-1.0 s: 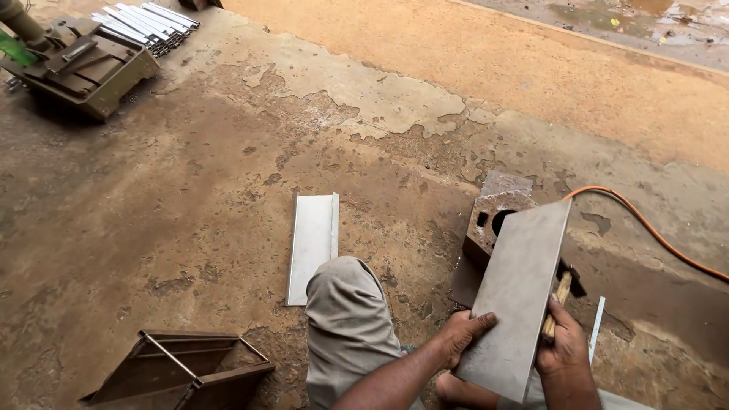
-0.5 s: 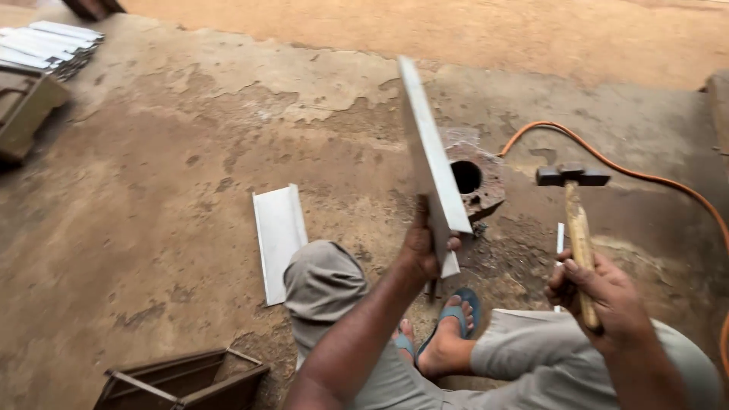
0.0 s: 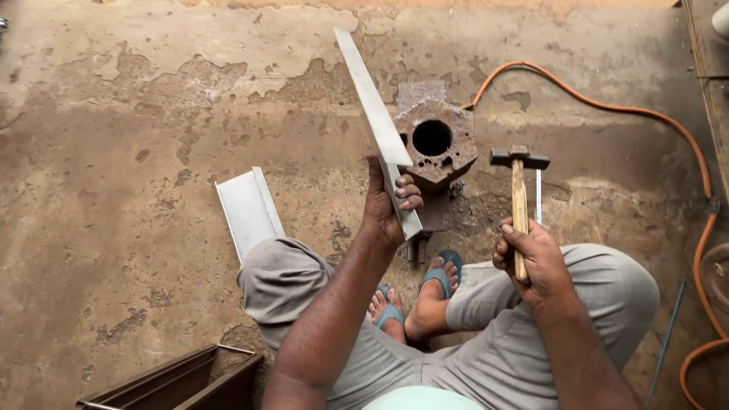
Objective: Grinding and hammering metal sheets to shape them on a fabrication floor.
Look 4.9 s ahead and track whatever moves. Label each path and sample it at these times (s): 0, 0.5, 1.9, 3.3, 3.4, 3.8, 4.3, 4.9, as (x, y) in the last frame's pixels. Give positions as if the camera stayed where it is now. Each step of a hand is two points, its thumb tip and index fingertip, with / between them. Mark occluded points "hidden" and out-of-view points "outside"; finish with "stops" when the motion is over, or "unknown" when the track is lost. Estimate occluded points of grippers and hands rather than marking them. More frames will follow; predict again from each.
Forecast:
large folded metal sheet: (378, 131) (389, 137) (388, 195) (384, 200) (387, 196) (394, 199) (393, 195) (389, 173)
wooden-handled hammer: (519, 199) (530, 189) (441, 154) (443, 169) (450, 190) (452, 191) (451, 191) (457, 198)
left hand: (367, 161)/(400, 172) (373, 170)/(399, 185) (381, 221)/(365, 227) (377, 221)/(356, 221) (376, 219)/(357, 218) (379, 207)/(372, 208) (374, 201)/(380, 203) (376, 181)/(398, 189)
right hand: (510, 227)/(505, 225) (512, 231)/(507, 223) (449, 193)/(457, 200) (454, 207)/(459, 213) (458, 220)/(465, 225) (457, 224)/(466, 228) (455, 226)/(461, 232) (462, 233)/(474, 238)

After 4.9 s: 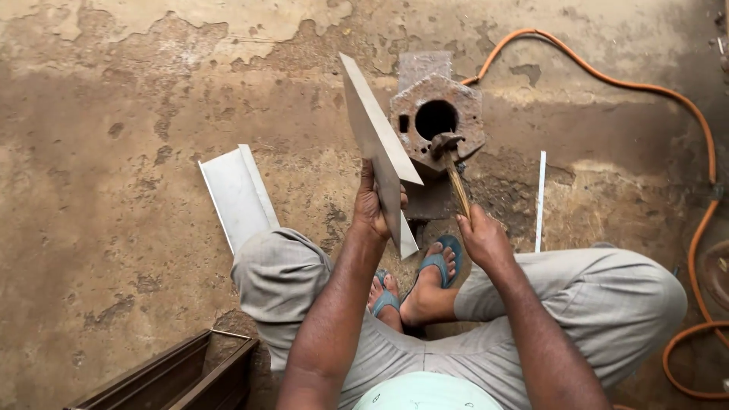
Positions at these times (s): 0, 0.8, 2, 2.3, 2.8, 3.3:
large folded metal sheet: (379, 150) (387, 163) (375, 196) stops
wooden-handled hammer: (454, 177) (463, 174) (439, 107) (429, 121) (424, 111) (424, 125)
left hand: (364, 160)/(390, 168) (370, 177)/(360, 175) (364, 204)/(342, 198) stops
right hand: (460, 216)/(472, 220) (465, 206)/(460, 217) (443, 161)/(447, 164) (440, 163)/(445, 167) (434, 159)/(443, 163) (431, 171)/(438, 179)

